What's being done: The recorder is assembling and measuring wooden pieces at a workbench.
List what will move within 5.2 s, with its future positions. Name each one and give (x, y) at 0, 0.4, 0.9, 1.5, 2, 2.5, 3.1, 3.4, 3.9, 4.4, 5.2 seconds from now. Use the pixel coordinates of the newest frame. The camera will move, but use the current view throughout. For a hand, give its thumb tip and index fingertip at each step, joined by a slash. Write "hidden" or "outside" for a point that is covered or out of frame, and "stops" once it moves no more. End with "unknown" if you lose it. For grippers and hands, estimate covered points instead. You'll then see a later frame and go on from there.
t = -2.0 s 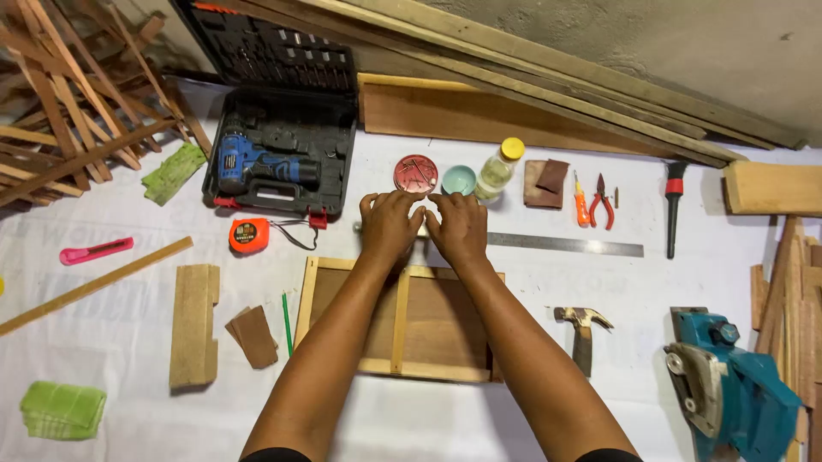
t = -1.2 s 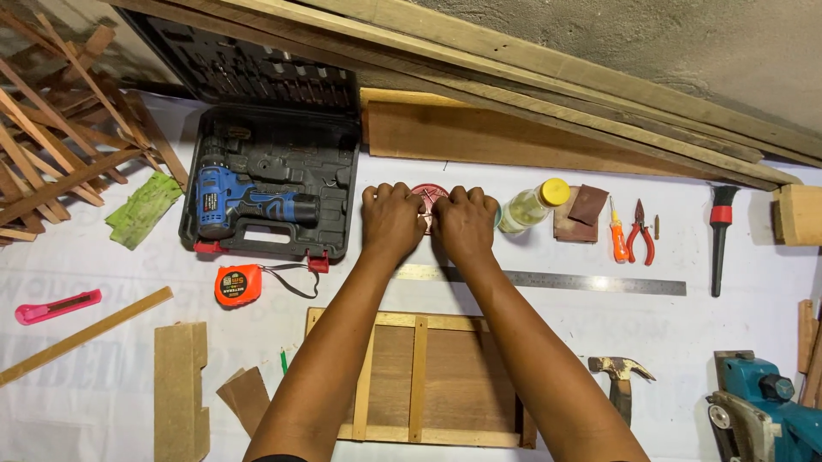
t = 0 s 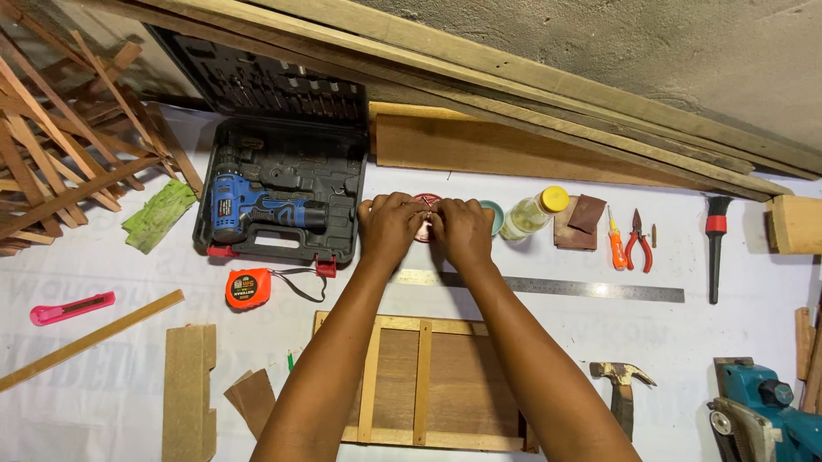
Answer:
small nail: (428, 214) (431, 213) (422, 254) (378, 323) (355, 319) (354, 323) (355, 321) (358, 321) (362, 335) stops
left hand: (422, 216)/(423, 208) (427, 218)/(423, 210) (417, 256)/(412, 248) (367, 338)/(356, 305) (361, 346)/(357, 310) (361, 348)/(359, 311) (362, 346)/(360, 310) (361, 349)/(359, 310) (449, 362)/(455, 337) (571, 392)/(576, 368) (592, 371)/(595, 355)
right hand: (432, 216)/(436, 209) (437, 212)/(439, 210) (429, 252)/(427, 253) (381, 315)/(386, 314) (359, 318)/(367, 315) (358, 326)/(367, 321) (359, 327)/(363, 319) (363, 330)/(366, 314) (457, 356)/(461, 341) (582, 392)/(586, 378) (600, 395)/(617, 374)

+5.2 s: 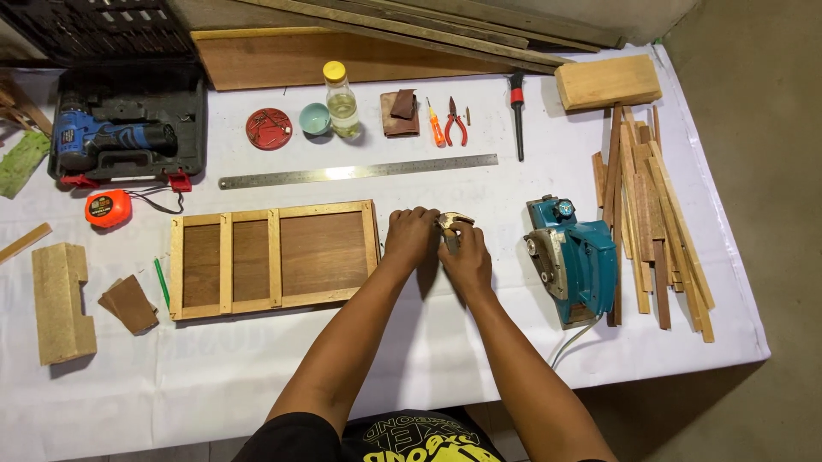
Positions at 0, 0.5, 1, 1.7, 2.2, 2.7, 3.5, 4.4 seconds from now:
claw hammer: (453, 235) (374, 230) (288, 214) (276, 224) (268, 231) (267, 232) (261, 235) (260, 221)
left hand: (434, 226)/(437, 215) (346, 221)/(348, 204) (259, 240)/(248, 204) (269, 247)/(262, 214) (269, 243)/(264, 213) (268, 239)/(264, 211) (268, 243)/(263, 212) (251, 236)/(238, 203)
right hand: (444, 245)/(454, 225) (366, 228)/(369, 218) (281, 222)/(284, 202) (274, 235)/(275, 209) (268, 242)/(262, 219) (270, 243)/(263, 219) (265, 245)/(254, 223) (258, 231)/(260, 204)

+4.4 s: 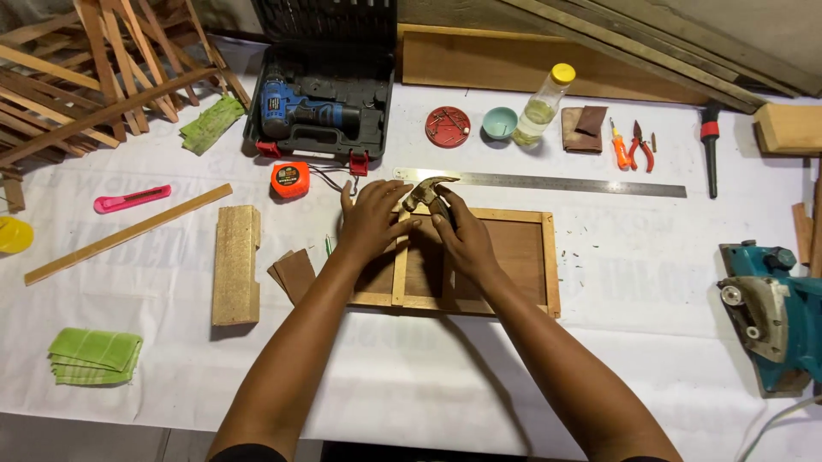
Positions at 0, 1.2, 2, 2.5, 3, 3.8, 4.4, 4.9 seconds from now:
claw hammer: (438, 205) (590, 250) (629, 265) stops
left hand: (418, 222)/(408, 186) (583, 236)/(582, 220) (606, 253)/(606, 238) (530, 229)/(528, 220) (447, 171)/(445, 165) (461, 114)/(460, 108) (457, 119)/(456, 114) (449, 118)/(444, 114)
right hand: (435, 216)/(441, 187) (585, 260)/(590, 245) (620, 275)/(640, 250) (537, 232)/(538, 217) (455, 176)/(459, 167) (474, 117)/(475, 118) (475, 122)/(475, 122) (457, 117)/(456, 112)

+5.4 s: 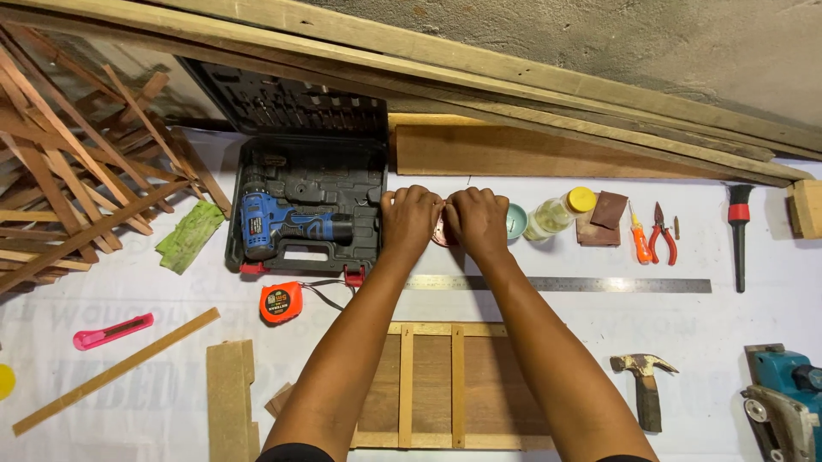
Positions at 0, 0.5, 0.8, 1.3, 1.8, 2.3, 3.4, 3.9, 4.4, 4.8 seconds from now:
claw hammer: (646, 388) (646, 388) (646, 388) (646, 388) (646, 388) (646, 388) (646, 388) (646, 388) (646, 388) (630, 370)
small nail: (444, 203) (430, 269) (414, 318) (392, 392) (384, 436) (385, 432) (388, 431) (387, 440) (385, 450) (385, 450)
left hand: (440, 205)/(437, 200) (425, 266)/(422, 260) (407, 322)/(404, 315) (392, 392)/(385, 379) (386, 434)/(384, 413) (391, 434)/(385, 412) (391, 428)/(389, 405) (464, 434)/(469, 412) (581, 391)/(593, 366) (601, 360)/(611, 346)
right hand: (447, 206)/(452, 203) (436, 267)/(442, 265) (422, 315)/(424, 308) (403, 370)/(404, 366) (391, 426)/(396, 415) (392, 428)/(393, 416) (396, 428)/(396, 412) (469, 444)/(474, 436) (594, 402)/(613, 386) (609, 389)/(626, 372)

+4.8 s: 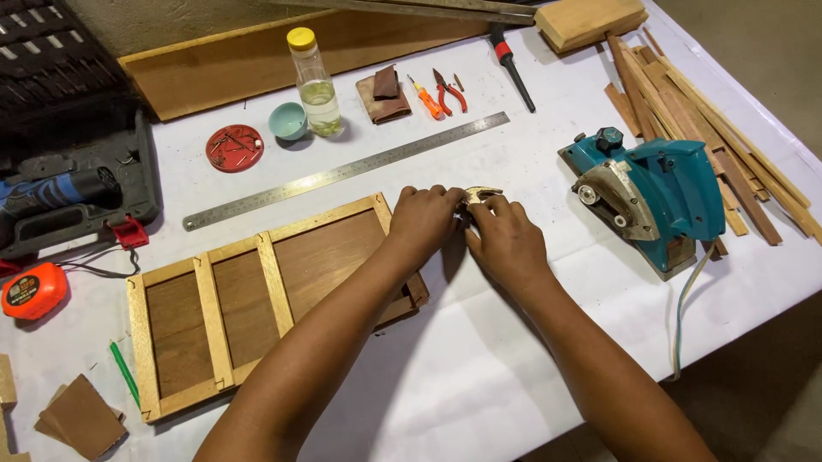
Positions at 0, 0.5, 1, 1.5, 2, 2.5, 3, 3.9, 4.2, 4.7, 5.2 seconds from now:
claw hammer: (479, 209) (478, 210) (347, 273) (262, 349) (234, 364) (245, 355) (250, 367) (248, 371) (235, 376) (243, 375) (263, 355)
left hand: (455, 217)/(459, 199) (449, 210)/(450, 183) (307, 278)/(296, 248) (253, 372)/(235, 333) (253, 368)/(240, 337) (256, 368)/(239, 334) (256, 367)/(242, 332) (257, 367)/(245, 336) (257, 367)/(242, 337) (258, 364)/(245, 332) (263, 374)/(244, 323)
right hand: (469, 236)/(475, 210) (470, 229)/(483, 198) (339, 287)/(339, 258) (272, 364)/(274, 328) (251, 379)/(251, 336) (267, 373)/(268, 330) (271, 378)/(271, 356) (269, 379)/(266, 354) (265, 384)/(255, 361) (264, 382)/(266, 365) (276, 367)/(280, 330)

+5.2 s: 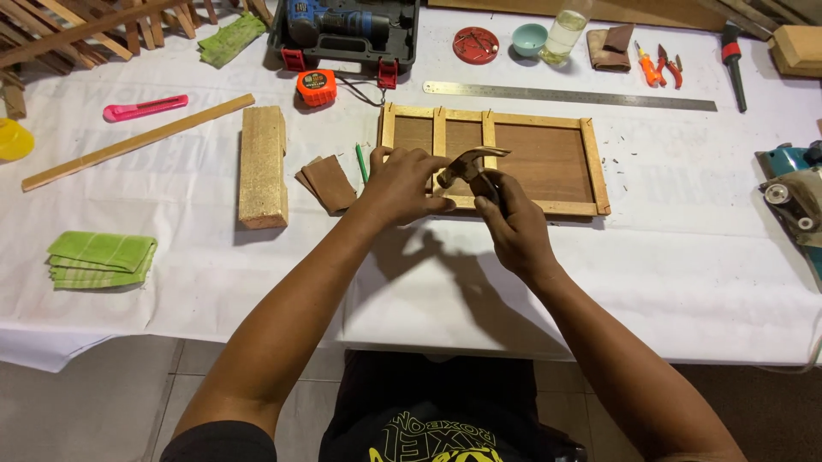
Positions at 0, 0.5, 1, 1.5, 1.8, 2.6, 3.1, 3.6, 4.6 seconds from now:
claw hammer: (480, 181) (557, 155) (655, 131) (701, 142) (706, 153) (720, 150) stops
wooden frame with crossbars: (491, 159) (491, 159) (491, 159) (491, 159) (491, 159) (491, 159) (488, 159) (487, 153) (505, 147)
left hand: (451, 209)/(453, 163) (522, 151)/(521, 132) (623, 124)/(622, 110) (649, 142)/(654, 134) (653, 154)/(648, 152) (511, 158)/(502, 146) (446, 174)/(436, 149) (445, 169)/(432, 146) (428, 137)/(421, 133)
right hand: (478, 199)/(485, 176) (537, 174)/(557, 147) (627, 153)/(639, 139) (673, 162)/(682, 154) (678, 172)/(684, 165) (531, 160)/(534, 157) (476, 175)/(489, 152) (474, 171)/(483, 150) (438, 142)/(445, 141)

